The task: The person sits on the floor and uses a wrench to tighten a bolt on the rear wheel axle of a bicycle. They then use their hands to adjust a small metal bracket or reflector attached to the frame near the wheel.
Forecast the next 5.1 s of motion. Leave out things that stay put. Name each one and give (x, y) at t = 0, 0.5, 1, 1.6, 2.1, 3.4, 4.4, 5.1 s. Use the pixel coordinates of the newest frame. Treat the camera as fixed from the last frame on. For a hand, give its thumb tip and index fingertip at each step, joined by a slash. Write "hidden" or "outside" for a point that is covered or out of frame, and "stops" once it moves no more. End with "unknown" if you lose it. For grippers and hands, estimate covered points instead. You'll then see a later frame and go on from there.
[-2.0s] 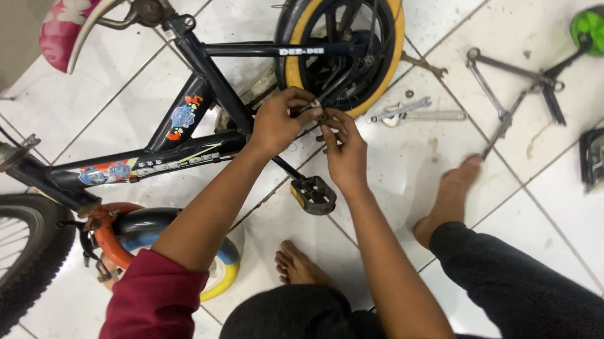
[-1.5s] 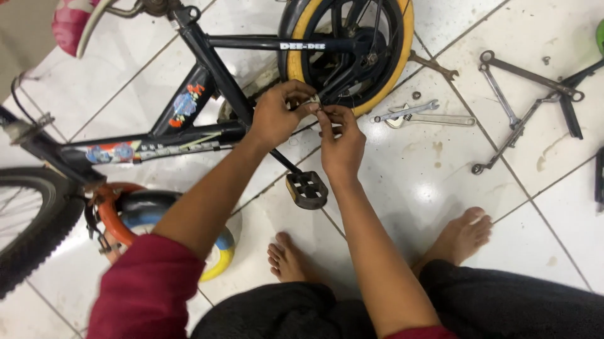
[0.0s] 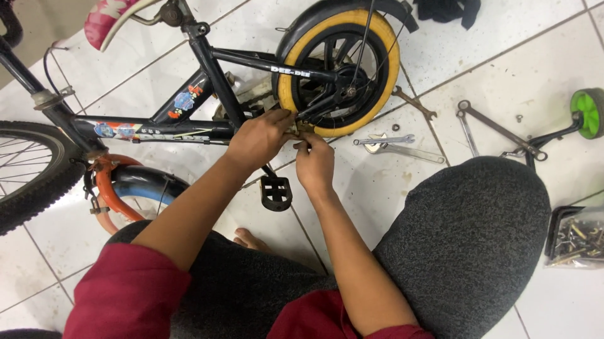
right hand: (305, 141)/(298, 134) (304, 141)/(292, 134) (299, 130)/(293, 130) (299, 129)/(296, 136) (304, 125)/(295, 138) (308, 127)/(296, 131) (298, 130)/(296, 135) (292, 135)/(295, 127)

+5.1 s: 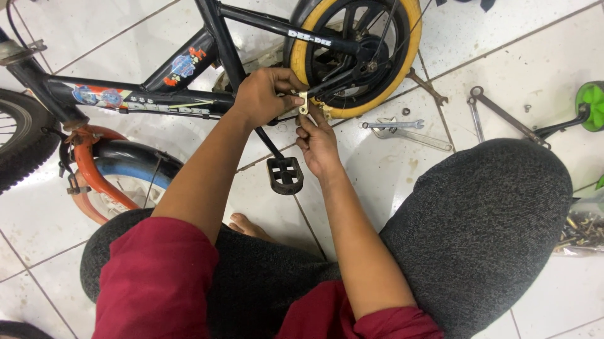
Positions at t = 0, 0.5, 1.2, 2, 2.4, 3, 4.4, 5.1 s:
left hand: (304, 100)/(306, 89) (301, 102)/(306, 92) (305, 99)/(302, 93) (302, 118)/(299, 91) (310, 112)/(304, 89) (301, 108)/(302, 89) (289, 117)/(297, 86) (298, 110)/(304, 106)
right hand: (301, 112)/(303, 103) (304, 112)/(304, 111) (305, 125)/(306, 116) (316, 121)/(312, 104) (308, 118)/(311, 104) (299, 121)/(295, 114) (310, 103)/(309, 100) (313, 100)/(312, 100)

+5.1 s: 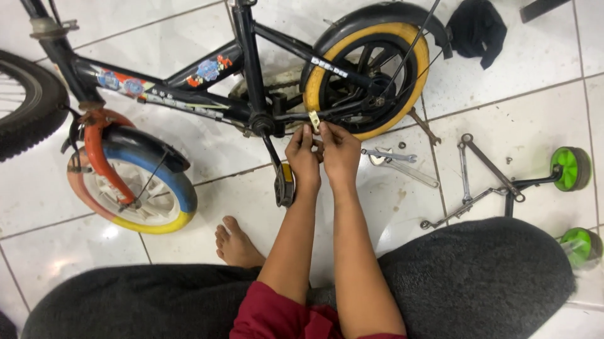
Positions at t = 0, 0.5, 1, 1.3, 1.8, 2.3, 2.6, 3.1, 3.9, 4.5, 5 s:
left hand: (306, 129)/(312, 125) (317, 129)/(323, 121) (316, 121)/(326, 129) (314, 122)/(322, 126) (316, 124)/(320, 121) (315, 124)/(320, 132) (313, 122)/(320, 124) (311, 121)/(322, 120) (312, 123)/(320, 133) (315, 128)/(320, 122) (317, 129)/(320, 123)
right hand: (322, 122)/(321, 123) (328, 135)/(338, 127) (343, 139)/(349, 120) (325, 155)/(321, 134) (325, 151)/(330, 121) (327, 132)/(331, 129) (322, 123)/(324, 128) (316, 125)/(320, 132) (313, 120)/(313, 133) stops

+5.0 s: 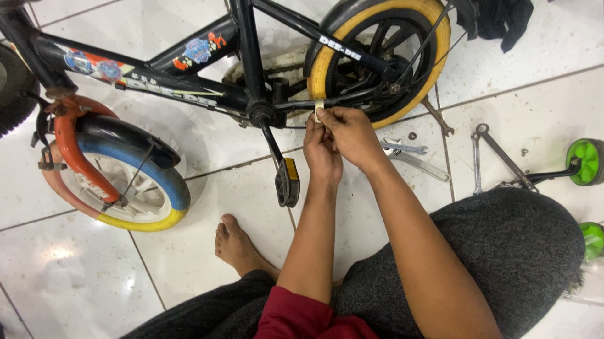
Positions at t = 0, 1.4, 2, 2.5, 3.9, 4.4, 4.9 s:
right hand: (320, 112)/(318, 125) (322, 113)/(320, 130) (324, 110)/(325, 131) (323, 110)/(322, 130) (328, 109)/(323, 126) stops

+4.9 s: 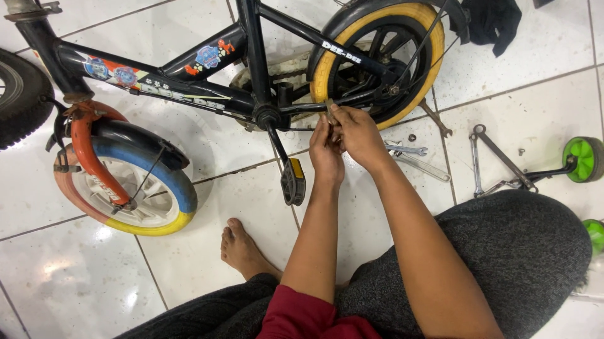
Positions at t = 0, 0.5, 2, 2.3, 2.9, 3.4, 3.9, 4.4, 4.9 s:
left hand: (324, 116)/(335, 118) (325, 116)/(336, 121) (333, 111)/(332, 128) (335, 112)/(338, 127) (327, 118)/(335, 123) (325, 114)/(335, 127) (332, 117)/(331, 123) stops
right hand: (332, 107)/(330, 128) (335, 104)/(333, 125) (336, 108)/(330, 131) (338, 107)/(333, 132) (338, 102)/(330, 128) (334, 107)/(333, 130) (345, 107)/(339, 128) (334, 108)/(328, 126) (336, 111)/(341, 117)

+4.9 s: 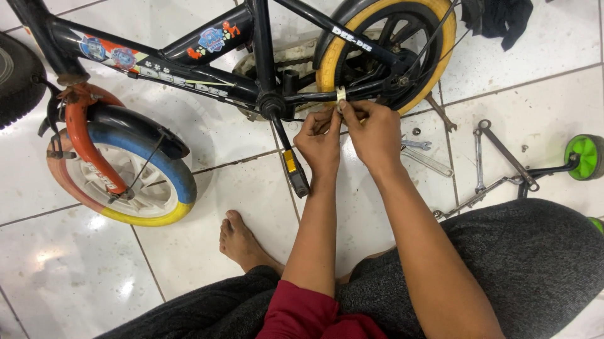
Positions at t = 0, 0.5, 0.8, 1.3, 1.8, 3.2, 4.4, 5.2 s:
right hand: (344, 102)/(348, 108) (341, 99)/(339, 105) (342, 97)/(341, 106) (348, 96)/(350, 105) (348, 108)/(350, 106) (350, 113)/(359, 112) (351, 107)/(359, 113) (346, 104)/(350, 107)

